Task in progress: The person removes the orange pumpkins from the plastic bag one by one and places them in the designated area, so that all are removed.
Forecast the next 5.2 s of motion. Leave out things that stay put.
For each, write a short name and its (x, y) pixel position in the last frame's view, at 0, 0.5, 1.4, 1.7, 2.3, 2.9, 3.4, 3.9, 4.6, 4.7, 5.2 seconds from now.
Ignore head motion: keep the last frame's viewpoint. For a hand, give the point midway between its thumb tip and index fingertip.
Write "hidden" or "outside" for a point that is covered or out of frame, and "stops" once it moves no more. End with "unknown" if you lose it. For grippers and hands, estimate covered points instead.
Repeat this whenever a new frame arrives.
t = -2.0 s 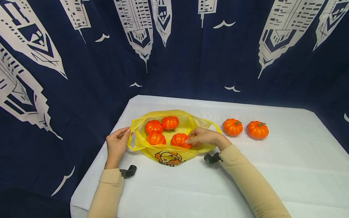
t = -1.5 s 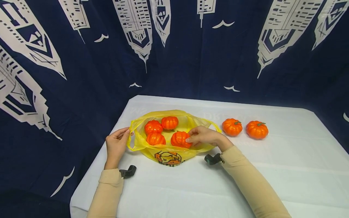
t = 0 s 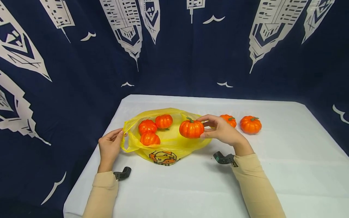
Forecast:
small orange pumpkin: (191, 129) (204, 121) (229, 113) (236, 112) (252, 113) (271, 115) (280, 121) (278, 125) (279, 128) stops
right hand: (202, 129) (215, 122) (240, 114) (247, 113) (261, 114) (281, 117) (288, 123) (288, 128) (288, 130) stops

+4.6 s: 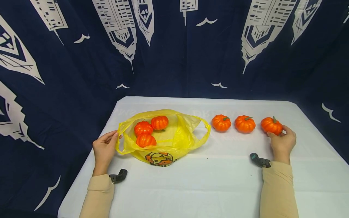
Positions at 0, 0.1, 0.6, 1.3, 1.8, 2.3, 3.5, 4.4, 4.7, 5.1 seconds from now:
right hand: (281, 128) (280, 129) (281, 129) (281, 131) (277, 120) (252, 109) (185, 124) (168, 121) (168, 120) (167, 118)

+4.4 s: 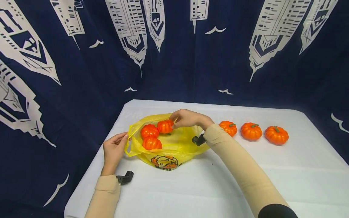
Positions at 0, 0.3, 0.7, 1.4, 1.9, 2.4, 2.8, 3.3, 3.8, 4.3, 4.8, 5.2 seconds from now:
small orange pumpkin: (166, 127) (165, 126) (165, 126) (164, 126) (164, 126) (165, 127) (166, 131) (169, 133) (169, 135) (173, 135) (182, 138) (195, 141)
right hand: (175, 124) (174, 124) (173, 122) (173, 122) (172, 123) (173, 125) (174, 127) (175, 129) (175, 131) (180, 130) (189, 132) (203, 136)

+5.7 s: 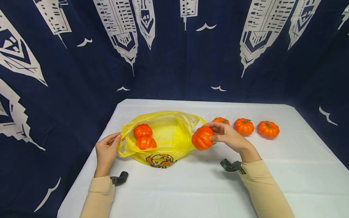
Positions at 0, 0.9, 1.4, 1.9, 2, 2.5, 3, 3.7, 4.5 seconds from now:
small orange pumpkin: (203, 138) (221, 139) (225, 140) (225, 145) (225, 146) (224, 147) stops
right hand: (211, 133) (225, 134) (227, 135) (224, 141) (223, 142) (220, 144) (216, 146) (213, 140) (168, 136)

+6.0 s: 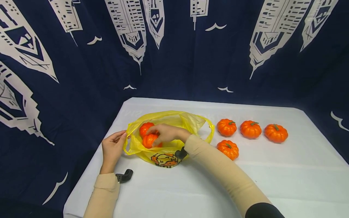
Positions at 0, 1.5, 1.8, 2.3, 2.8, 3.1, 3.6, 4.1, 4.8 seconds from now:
small orange pumpkin: (152, 142) (167, 132) (168, 132) (174, 134) (188, 136) (201, 136) (221, 132) (236, 133) (250, 138)
right hand: (153, 141) (169, 127) (172, 126) (180, 128) (196, 130) (210, 130) (230, 127) (248, 128) (263, 135)

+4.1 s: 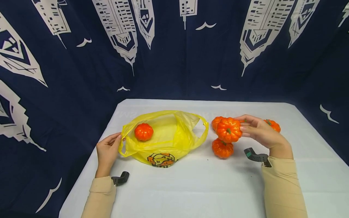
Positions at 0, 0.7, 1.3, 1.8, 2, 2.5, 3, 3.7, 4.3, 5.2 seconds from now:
small orange pumpkin: (229, 130) (243, 134) (248, 141) (249, 143) stops
right hand: (240, 125) (255, 131) (259, 137) unknown

